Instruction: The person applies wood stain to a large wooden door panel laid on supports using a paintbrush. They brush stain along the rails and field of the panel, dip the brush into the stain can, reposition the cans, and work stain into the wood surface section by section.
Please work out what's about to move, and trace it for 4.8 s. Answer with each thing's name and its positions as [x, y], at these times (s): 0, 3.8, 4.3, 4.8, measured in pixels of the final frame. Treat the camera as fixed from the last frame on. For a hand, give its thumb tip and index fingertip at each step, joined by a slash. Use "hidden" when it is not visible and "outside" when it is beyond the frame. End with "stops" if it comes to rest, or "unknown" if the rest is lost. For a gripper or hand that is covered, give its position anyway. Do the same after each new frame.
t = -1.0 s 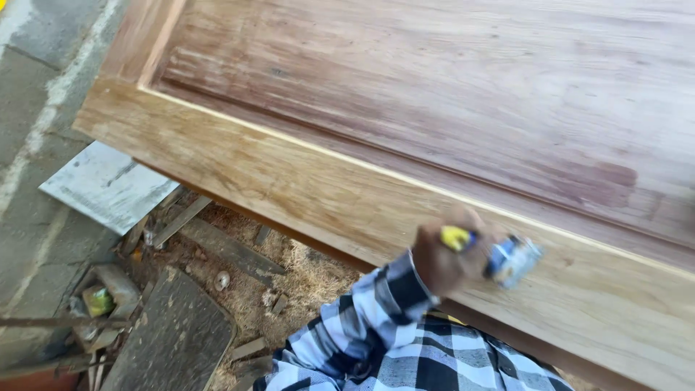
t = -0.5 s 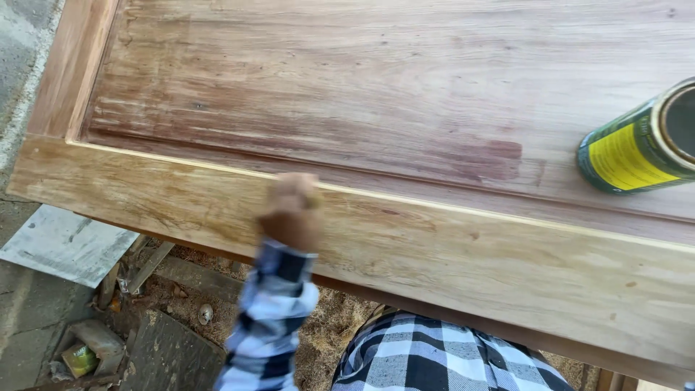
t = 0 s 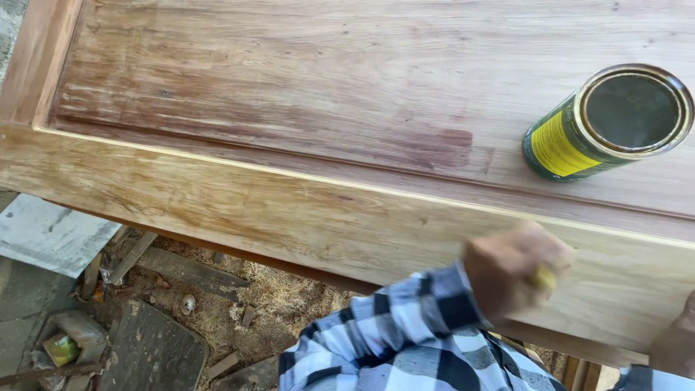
paintbrush with blue and yellow handle: [540, 274] [371, 290] [293, 263] [424, 251]
left hand: [545, 260]/[542, 254] [408, 312]/[395, 307] [300, 240]/[299, 251] [439, 249]/[433, 250]

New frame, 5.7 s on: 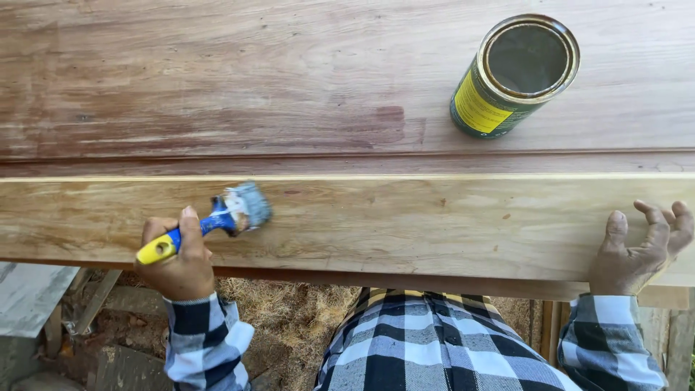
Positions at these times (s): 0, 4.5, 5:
paintbrush with blue and yellow handle: [212, 223] [284, 216] [171, 215]
left hand: [190, 208]/[194, 224] [241, 201]/[243, 206] [161, 217]/[168, 231]
right hand: [614, 220]/[631, 212] [583, 227]/[587, 213] [604, 222]/[600, 226]

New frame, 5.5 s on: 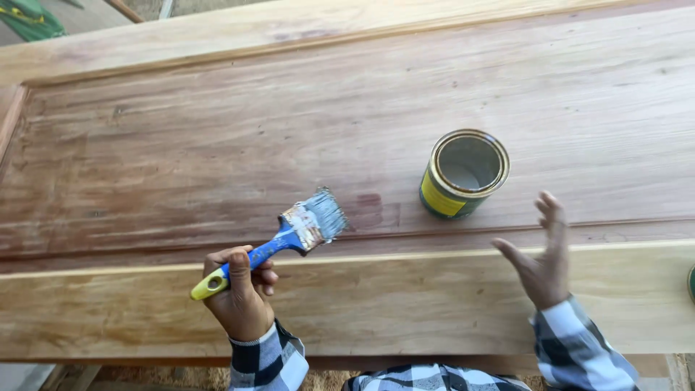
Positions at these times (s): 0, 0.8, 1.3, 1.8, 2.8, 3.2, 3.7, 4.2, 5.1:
paintbrush with blue and yellow handle: [277, 243] [256, 268] [387, 258] [430, 245] [443, 226] [455, 237] [459, 236] [462, 239] [451, 188]
open green and yellow stain can: [463, 174] [446, 202] [436, 210] [431, 209] [443, 211] [443, 211] [443, 208] [442, 207] [454, 191]
left hand: [234, 252]/[240, 254] [219, 290]/[213, 288] [388, 294]/[367, 279] [441, 276]/[443, 266] [452, 242]/[453, 224] [456, 242]/[467, 231] [452, 241]/[470, 232] [452, 250]/[469, 238] [470, 189]/[461, 183]
right hand: [494, 240]/[549, 194] [427, 230]/[464, 175] [421, 241]/[460, 179] [425, 235]/[457, 182] [426, 245]/[463, 181] [427, 249]/[468, 182] [427, 247]/[466, 179] [429, 244]/[467, 179] [433, 226]/[479, 173]

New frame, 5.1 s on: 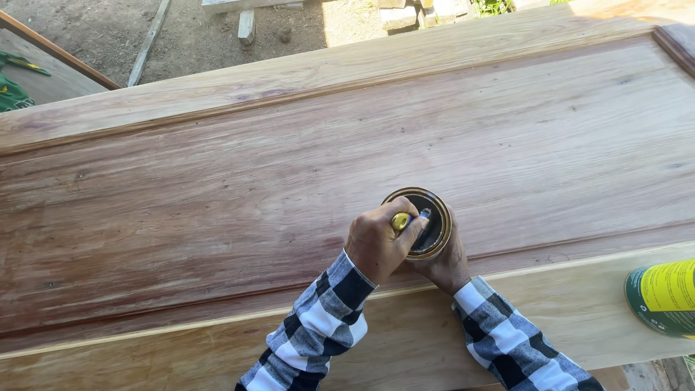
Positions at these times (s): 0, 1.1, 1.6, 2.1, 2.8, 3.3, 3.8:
paintbrush with blue and yellow handle: [410, 220] [406, 194] [407, 188] [408, 183] [389, 179] [559, 266] [642, 250]
open green and yellow stain can: [416, 224] [419, 204] [421, 186] stops
lidded green and yellow stain can: [665, 299] [665, 299] [665, 299] [665, 299] [665, 299] outside outside
left hand: [426, 221]/[418, 216] [412, 187]/[405, 187] [408, 184]/[401, 183] [405, 181]/[397, 183] [370, 176]/[363, 181] [537, 255]/[530, 261] [624, 242]/[617, 249]
right hand: [400, 257]/[434, 207] [405, 232]/[444, 189] [412, 235]/[462, 191] [502, 302]/[534, 280] [652, 345]/outside [665, 280]/outside outside

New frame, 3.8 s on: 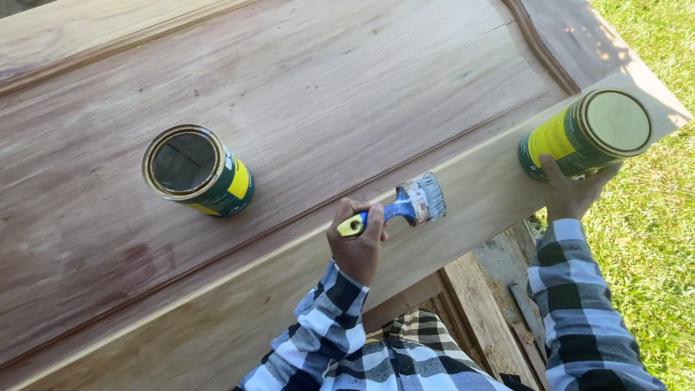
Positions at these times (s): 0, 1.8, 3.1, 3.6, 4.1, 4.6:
paintbrush with blue and yellow handle: [393, 210] outside [228, 385] outside [446, 300] [426, 208]
lidded green and yellow stain can: [583, 136] hidden [555, 172] [572, 164] [592, 154] [616, 142]
left hand: [378, 205]/[374, 214] outside outside outside [492, 302]/[461, 303] [407, 203]/[405, 210]

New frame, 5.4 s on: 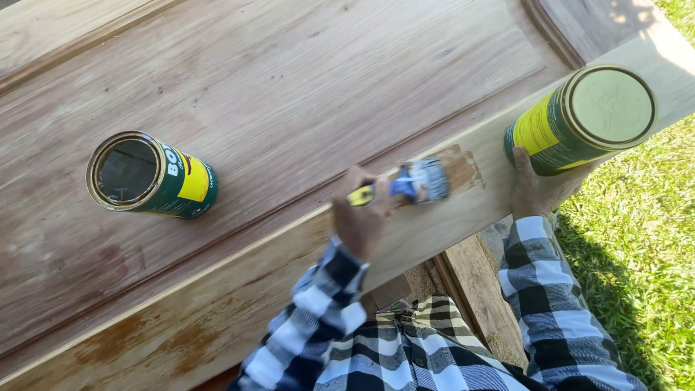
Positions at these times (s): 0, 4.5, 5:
paintbrush with blue and yellow handle: [400, 187] outside outside
lidded green and yellow stain can: [579, 122] hidden [13, 379]
left hand: [384, 176]/[382, 184] outside outside

